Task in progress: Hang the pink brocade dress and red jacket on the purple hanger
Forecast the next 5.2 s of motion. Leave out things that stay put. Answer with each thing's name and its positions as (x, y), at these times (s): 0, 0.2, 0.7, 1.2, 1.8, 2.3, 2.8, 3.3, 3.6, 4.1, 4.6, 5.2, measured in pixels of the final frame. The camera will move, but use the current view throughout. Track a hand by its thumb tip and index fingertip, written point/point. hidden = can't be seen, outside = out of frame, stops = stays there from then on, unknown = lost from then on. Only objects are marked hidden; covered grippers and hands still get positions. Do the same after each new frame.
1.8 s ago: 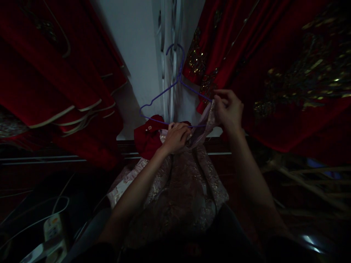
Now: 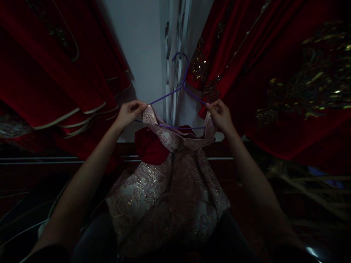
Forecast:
pink brocade dress: (173, 184) (173, 183) (175, 183) (177, 183) (179, 185) (182, 190) (179, 195) (175, 190) (173, 189) (172, 199) stops
red jacket: (151, 148) (151, 148) (153, 149) (149, 140) (160, 125) (158, 133) (156, 135) (170, 115) (175, 116) (177, 118) (178, 115) (178, 121)
left hand: (145, 104)/(146, 107) (139, 109)/(142, 112) (153, 131)/(153, 129) (134, 106)/(134, 110) (169, 94)/(162, 101) (161, 99)/(157, 104) (160, 100)/(156, 105) (156, 105)/(154, 109) (154, 112)/(152, 115) (156, 117)/(155, 117) (151, 108)/(149, 107) (171, 136)/(171, 129)
right hand: (207, 105)/(210, 109) (209, 104)/(212, 108) (209, 104)/(212, 109) (210, 104)/(213, 109) (195, 106)/(201, 115) (178, 126)/(175, 126) (176, 123)/(179, 125) (200, 100)/(201, 96) (234, 103)/(231, 100) (209, 122)/(210, 115) (187, 133)/(185, 122) (179, 140)/(178, 130)

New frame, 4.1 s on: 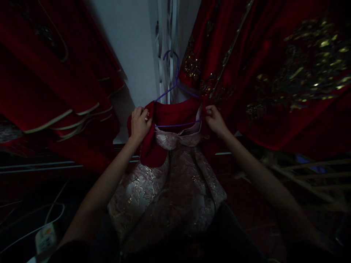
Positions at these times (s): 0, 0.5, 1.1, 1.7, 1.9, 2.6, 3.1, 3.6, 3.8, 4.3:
red jacket: (173, 115) (173, 111) (174, 118) (172, 119) (173, 119) (173, 118) (174, 118) (174, 118) (173, 119) (174, 122)
left hand: (152, 115)/(150, 115) (147, 106)/(144, 106) (168, 133)/(168, 127) (169, 130)/(169, 129) (170, 132)/(170, 130) (173, 133)/(174, 131) (173, 132)/(173, 133) (176, 130)/(176, 130) (177, 129)/(177, 129) (171, 132)/(187, 134)
right hand: (204, 118)/(204, 111) (183, 130)/(181, 119) (176, 137)/(174, 127) (175, 129)/(175, 125) (176, 128)/(176, 123) (176, 130)/(179, 127) (177, 131)/(180, 127) (176, 137)/(180, 126) (180, 145)/(182, 136) (194, 141)/(193, 135)

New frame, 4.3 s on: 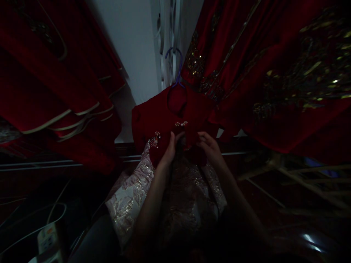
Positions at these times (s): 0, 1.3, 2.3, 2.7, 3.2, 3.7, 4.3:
left hand: (172, 133)/(189, 136) (157, 143)/(156, 134) (157, 137)/(156, 133) (156, 137)/(155, 134) (155, 137)/(154, 134) (164, 148)/(154, 140) (159, 153)/(157, 142)
right hand: (196, 143)/(195, 137) (176, 157)/(176, 152) (163, 133)/(163, 132) (161, 133)/(161, 133) (161, 134)/(159, 134) (181, 149)/(178, 145) (174, 154)/(176, 150)

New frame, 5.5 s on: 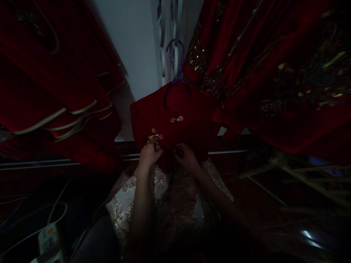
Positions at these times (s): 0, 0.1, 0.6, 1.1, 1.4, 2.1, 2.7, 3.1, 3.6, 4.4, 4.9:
left hand: (160, 150)/(158, 144) (157, 150)/(157, 142) (157, 148)/(155, 148) (167, 155)/(167, 152) (170, 155)/(169, 154) (172, 152)/(170, 153) (169, 152)/(170, 152) (168, 154)/(167, 151) (170, 153)/(169, 141) (170, 150)/(169, 150) (169, 144)/(165, 140)
right hand: (176, 154)/(176, 147) (176, 155)/(175, 150) (175, 155)/(176, 153) (177, 154)/(178, 151) (174, 152)/(175, 150) (174, 151)/(175, 149) (173, 151)/(175, 149) (176, 149)/(176, 148) (180, 147)/(178, 144) (176, 152)/(175, 147) (178, 156)/(176, 149)

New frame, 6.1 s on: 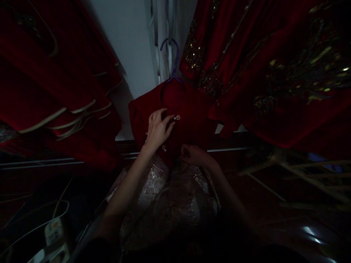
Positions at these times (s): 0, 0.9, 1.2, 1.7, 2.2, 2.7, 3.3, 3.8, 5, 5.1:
pink brocade dress: (170, 196) (170, 196) (170, 196) (170, 196) (170, 196) (170, 196) (170, 196) (169, 183) stops
red jacket: (177, 126) (175, 127) (174, 126) (176, 126) (174, 103) (174, 102) (175, 100) (174, 100) (151, 149) (151, 149)
right hand: (186, 158)/(183, 156) (182, 119)/(183, 117) (179, 115)/(179, 112) (184, 116)/(185, 111) (184, 103)/(190, 104) (195, 99)/(200, 99) (215, 99)/(216, 98) (208, 98)/(214, 93) (204, 128)/(204, 129) (203, 129)/(202, 131)

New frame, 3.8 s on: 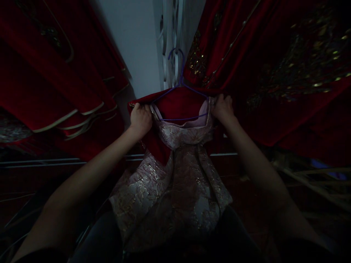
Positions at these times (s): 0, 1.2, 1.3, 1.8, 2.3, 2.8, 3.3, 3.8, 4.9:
pink brocade dress: (175, 183) (174, 183) (174, 183) (178, 185) (179, 188) (182, 188) (180, 186) (175, 188) (173, 185)
red jacket: (179, 104) (155, 150) (155, 150) (155, 150) (155, 150) (155, 150) (155, 150) (155, 150) (153, 148)
left hand: (152, 116)/(152, 112) (162, 123)/(162, 125) (174, 122)/(175, 124) (180, 146)/(179, 146) (176, 147)/(174, 148) (195, 145)/(193, 146) (140, 114)/(141, 117) (132, 115)/(132, 119) (145, 140)/(142, 140)
right hand: (211, 103)/(216, 99) (207, 131)/(206, 133) (205, 133)/(204, 134) (227, 128)/(225, 128) (236, 125)/(232, 124) (223, 101)/(219, 102) (218, 100)/(218, 104) (217, 100)/(217, 104) (214, 101)/(215, 107)

